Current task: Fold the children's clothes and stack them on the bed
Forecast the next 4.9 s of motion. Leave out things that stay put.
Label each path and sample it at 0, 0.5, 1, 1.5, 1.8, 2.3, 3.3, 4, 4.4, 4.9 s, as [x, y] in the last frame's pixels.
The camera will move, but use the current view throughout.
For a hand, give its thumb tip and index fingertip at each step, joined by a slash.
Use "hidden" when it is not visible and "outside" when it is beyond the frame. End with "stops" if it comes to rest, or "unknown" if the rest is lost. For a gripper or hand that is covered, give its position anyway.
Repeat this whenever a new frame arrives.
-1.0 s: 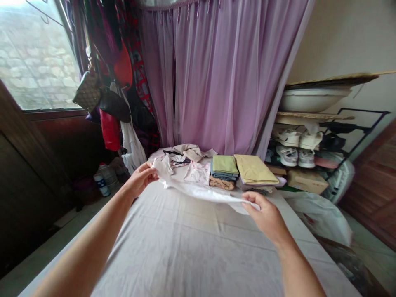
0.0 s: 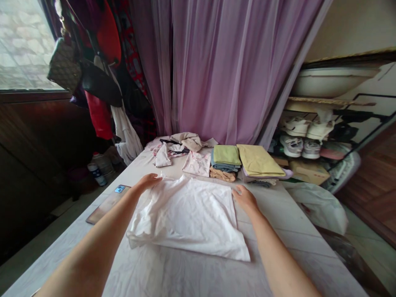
white child's top: [191, 214] [193, 205] [192, 205] [194, 205] [191, 204] [191, 209] [193, 196] stops
left hand: [163, 179]/[160, 179] [164, 168]/[163, 168] [161, 181]/[157, 174] [156, 206]/[153, 204] [138, 243]/[145, 226] [132, 228]/[141, 226] [154, 195]/[150, 186] [148, 205]/[147, 191] [146, 209]/[149, 191] [150, 205]/[151, 204]
right hand: [232, 191]/[231, 188] [231, 181]/[231, 179] [233, 192]/[232, 188] [239, 223]/[236, 220] [233, 233]/[231, 227] [240, 241]/[239, 239] [236, 207]/[237, 199] [236, 223]/[232, 217] [237, 220]/[232, 218] [238, 221]/[232, 218]

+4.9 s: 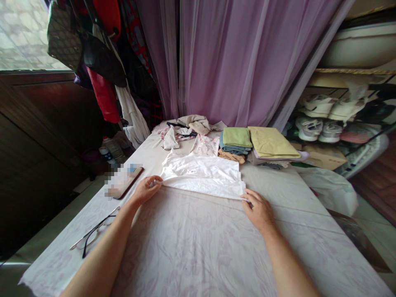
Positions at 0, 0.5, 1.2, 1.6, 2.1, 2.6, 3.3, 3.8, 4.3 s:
left hand: [161, 183]/[161, 183] [159, 180]/[159, 174] [159, 183]/[160, 176] [176, 189]/[179, 186] [180, 195]/[181, 188] [165, 188]/[169, 186] [180, 194]/[183, 191] [191, 198]/[193, 190] [186, 182]/[187, 182]
right hand: [246, 200]/[239, 197] [247, 196]/[243, 196] [249, 200]/[246, 197] [229, 198]/[226, 187] [234, 203]/[231, 193] [245, 199]/[240, 198] [239, 205]/[233, 199] [237, 202]/[231, 196] [243, 196]/[241, 195]

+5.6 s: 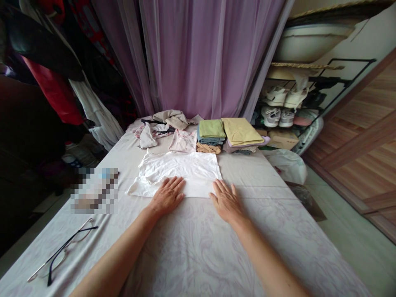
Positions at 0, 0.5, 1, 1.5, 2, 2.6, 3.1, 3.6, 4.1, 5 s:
left hand: [184, 194]/[185, 181] [181, 193]/[184, 181] [179, 194]/[181, 181] [180, 195]/[181, 181] [180, 195]/[182, 181] [180, 194]/[181, 180] [181, 195]/[183, 183] [180, 194]/[179, 181] [159, 202]/[158, 184] [127, 190]/[130, 189]
right hand: [209, 193]/[210, 182] [207, 192]/[207, 181] [224, 180]/[221, 178] [224, 177]/[220, 175] [220, 184]/[217, 177] [224, 180]/[222, 173] [210, 185]/[205, 178] [210, 193]/[210, 182] stops

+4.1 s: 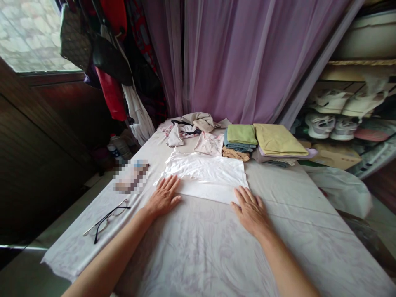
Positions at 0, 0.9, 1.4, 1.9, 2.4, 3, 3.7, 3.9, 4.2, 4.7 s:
left hand: [181, 198]/[181, 180] [155, 181]/[157, 181] [150, 185]/[156, 182] [156, 181]/[157, 181] [176, 187]/[179, 189] [173, 154]/[172, 150] [177, 155]/[177, 155] [174, 157]/[174, 157] [169, 170]/[173, 165] [166, 170]/[171, 169]
right hand: [234, 202]/[234, 190] [234, 203]/[234, 191] [234, 202]/[234, 191] [234, 202]/[233, 191] [233, 203]/[233, 191] [243, 161]/[237, 159] [240, 163]/[235, 159] [241, 167]/[237, 165] [241, 180]/[240, 178] [247, 183]/[240, 183]

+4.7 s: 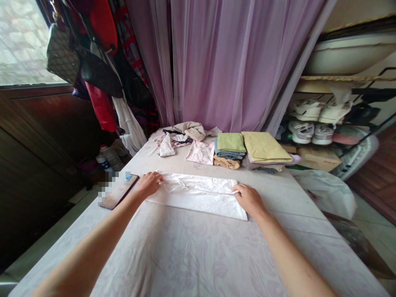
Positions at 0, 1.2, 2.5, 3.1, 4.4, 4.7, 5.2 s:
left hand: [158, 182]/[163, 181] [190, 181]/[194, 181] [159, 169]/[158, 167] [160, 170]/[161, 170] [170, 175]/[173, 173] [155, 166]/[161, 167] [154, 192]/[153, 190]
right hand: [240, 192]/[233, 192] [226, 187]/[221, 187] [223, 193]/[224, 185] unknown

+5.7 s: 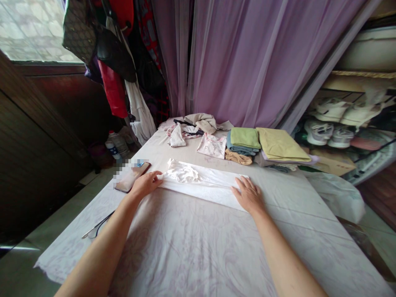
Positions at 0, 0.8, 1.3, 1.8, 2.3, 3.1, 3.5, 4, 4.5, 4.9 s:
white child's top: [204, 184] [205, 184] [207, 182] [206, 182] [206, 182] [198, 179] [191, 179] [182, 181] [183, 178] [187, 174]
left hand: [160, 181]/[162, 175] [193, 190]/[191, 174] [238, 213]/[229, 186] [256, 212]/[249, 194] [252, 207]/[253, 198] [227, 175]/[235, 171] [175, 168]/[180, 164] [164, 179]/[161, 168] [163, 179]/[162, 172] [169, 179]/[166, 171]
right hand: [234, 188]/[235, 180] [255, 186]/[251, 179] [270, 190]/[265, 187] [274, 188]/[270, 187] [278, 188]/[274, 187] [239, 166]/[234, 167] [189, 157]/[185, 158] [173, 159]/[171, 153] [196, 174]/[199, 178] [196, 169]/[198, 164]

